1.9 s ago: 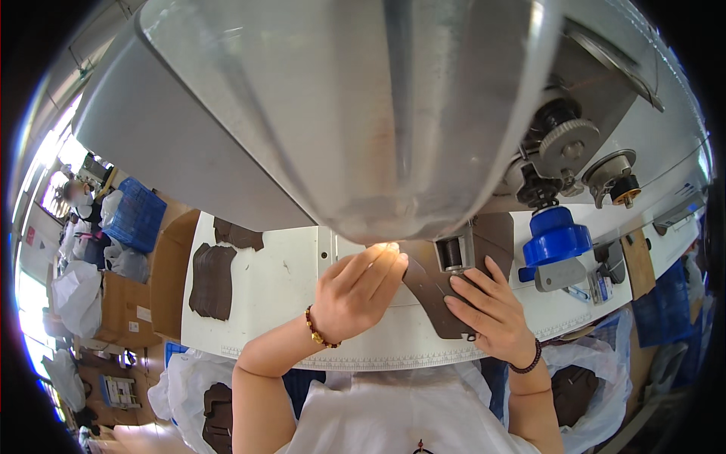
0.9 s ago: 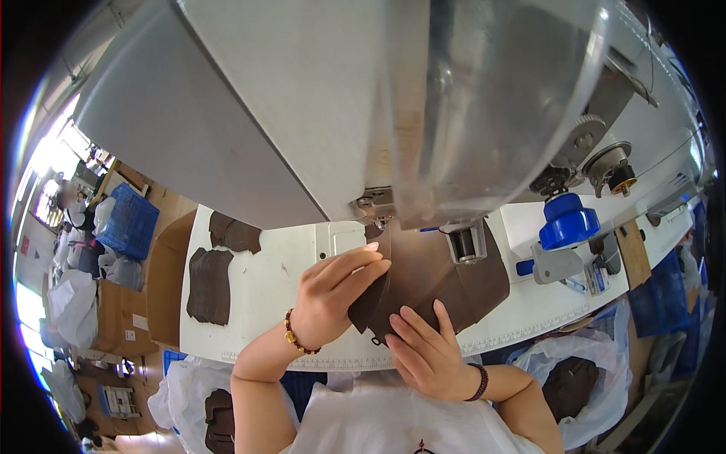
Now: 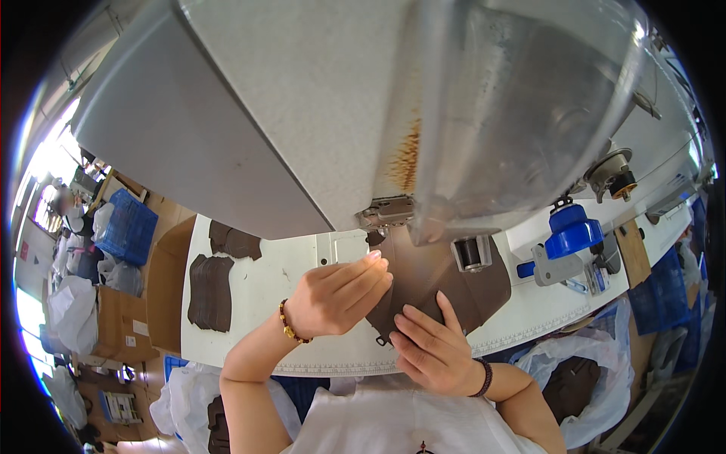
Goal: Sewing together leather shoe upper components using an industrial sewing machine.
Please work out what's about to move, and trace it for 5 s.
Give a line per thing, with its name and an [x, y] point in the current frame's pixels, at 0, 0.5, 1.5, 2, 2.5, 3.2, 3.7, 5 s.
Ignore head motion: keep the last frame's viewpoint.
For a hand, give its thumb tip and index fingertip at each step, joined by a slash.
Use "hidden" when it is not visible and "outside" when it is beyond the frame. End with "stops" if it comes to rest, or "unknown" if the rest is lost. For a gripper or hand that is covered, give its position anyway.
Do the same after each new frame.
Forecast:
brown leather shoe upper with grey lining: [431, 278] [428, 264] [448, 270] [442, 276] [444, 359] [422, 366] [437, 370] [435, 377]
metal thread snips: [575, 287] [575, 287] [575, 287] [575, 287] [575, 287] [565, 276] [509, 348] [461, 360]
left hand: [374, 284]/[382, 277] [368, 259]/[382, 246] [384, 260]/[409, 234] [398, 264]/[418, 247] [411, 345]/[426, 338] [385, 356]/[395, 344] [407, 371]/[422, 358] [422, 376]/[432, 360]
right hand: [399, 352]/[397, 338] [410, 319]/[400, 306] [681, 194]/[672, 184] unknown

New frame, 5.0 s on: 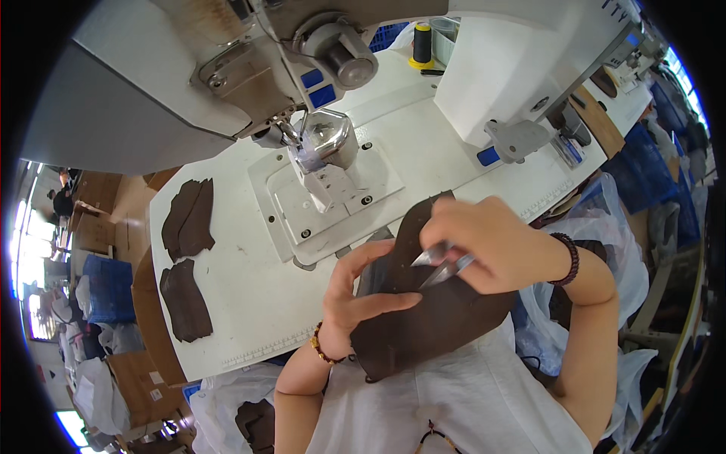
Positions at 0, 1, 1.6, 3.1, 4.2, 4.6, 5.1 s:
brown leather shoe upper with grey lining: [425, 297] [409, 277] [405, 266] [203, 279] stops
metal thread snips: [442, 263] [431, 257] [432, 265] hidden hidden [349, 148] [366, 154]
left hand: [410, 301]/[412, 278] [397, 308]/[400, 296] [400, 307]/[401, 300] [328, 237]/[332, 221] outside outside/[371, 434] [400, 302]/[394, 297]
right hand: [449, 262]/[438, 255] [426, 277]/[445, 250] [430, 292]/[444, 241] [361, 146]/[367, 120] [356, 163]/[352, 128] [348, 177]/[359, 143] [397, 145]/[383, 139]

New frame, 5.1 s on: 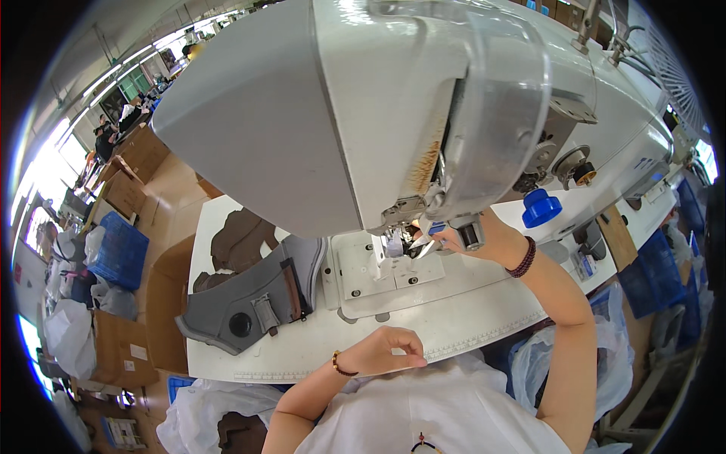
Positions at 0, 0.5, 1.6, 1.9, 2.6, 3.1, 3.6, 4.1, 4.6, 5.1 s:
metal thread snips: [424, 244] [431, 263] [582, 208] [488, 320] [487, 290] [581, 235] [574, 221] [593, 230] [590, 213] [560, 254]
empty metal bobbin: hidden hidden [441, 292] [444, 292] [512, 248] [585, 188] [580, 175] stops
left hand: [422, 366]/[417, 362] [443, 323]/[440, 329] [431, 277]/[452, 291] [429, 269]/[448, 278] [456, 256]/[480, 264] [484, 299]/[498, 294] [487, 282]/[489, 290] [449, 286]/[448, 292] [443, 307]/[445, 308] [458, 305]/[453, 307]
right hand: [448, 240]/[439, 232] [442, 242]/[427, 232] [561, 180]/[583, 159] [490, 298]/[496, 271] [468, 304]/[477, 266] [549, 213]/[582, 172] [538, 188]/[576, 156] [567, 204]/[593, 174] [568, 178]/[570, 171] [538, 213]/[537, 211]

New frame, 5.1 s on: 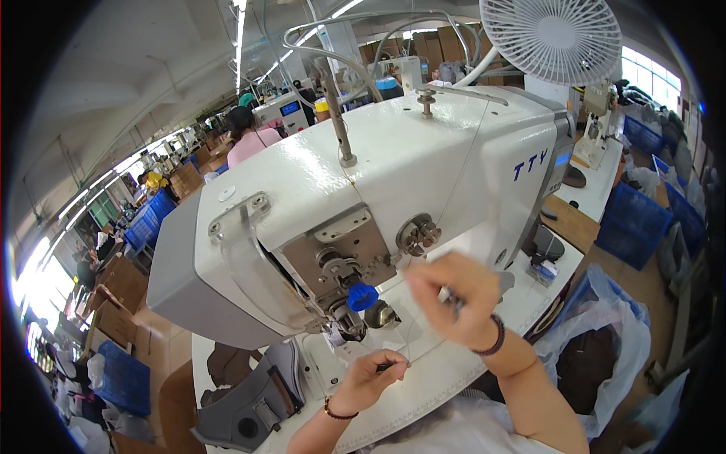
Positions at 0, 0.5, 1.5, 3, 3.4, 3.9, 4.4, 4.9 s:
metal thread snips: [451, 300] [466, 267] [397, 336] [433, 305] [447, 286] [537, 128] [486, 238] [430, 324]
yellow bobbin with dark thread: hidden hidden hidden hidden hidden [333, 379] [342, 390] [326, 401]
left hand: [406, 366]/[406, 368] [403, 345]/[407, 344] [385, 335]/[390, 328] [366, 331]/[371, 326] [349, 374]/[351, 360] [348, 362]/[353, 356] [368, 375]/[369, 366] [356, 387]/[360, 377]
right hand: [419, 277]/[413, 277] [436, 239]/[438, 244] [406, 274]/[398, 274] [405, 277]/[398, 266] [420, 256]/[432, 218] [534, 84]/[505, 108] [450, 12]/[460, 52] [431, 260]/[463, 243]

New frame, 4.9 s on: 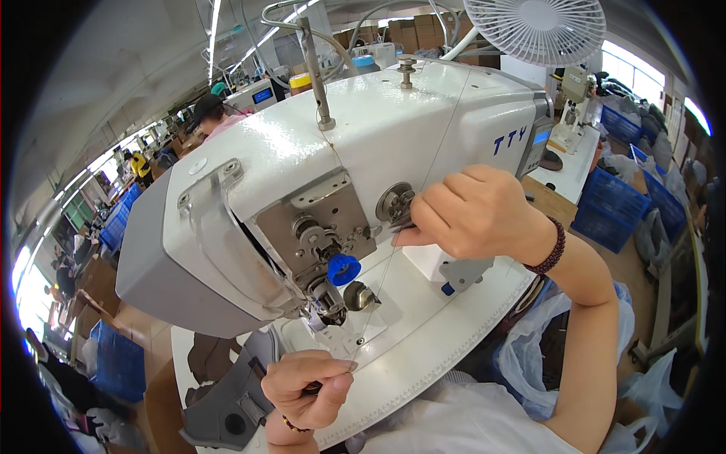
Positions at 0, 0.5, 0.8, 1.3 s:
metal thread snips: [414, 301] [374, 357] [408, 323] [397, 273]
yellow bobbin with dark thread: [311, 388] [340, 372] [326, 361] [349, 359]
left hand: [342, 371]/[345, 361] [354, 377]/[349, 345] [331, 364]/[324, 337] [338, 363]/[348, 344]
right hand: [411, 234]/[445, 215] [367, 392]/[344, 363] [379, 345]/[387, 339] [363, 293]/[374, 289]

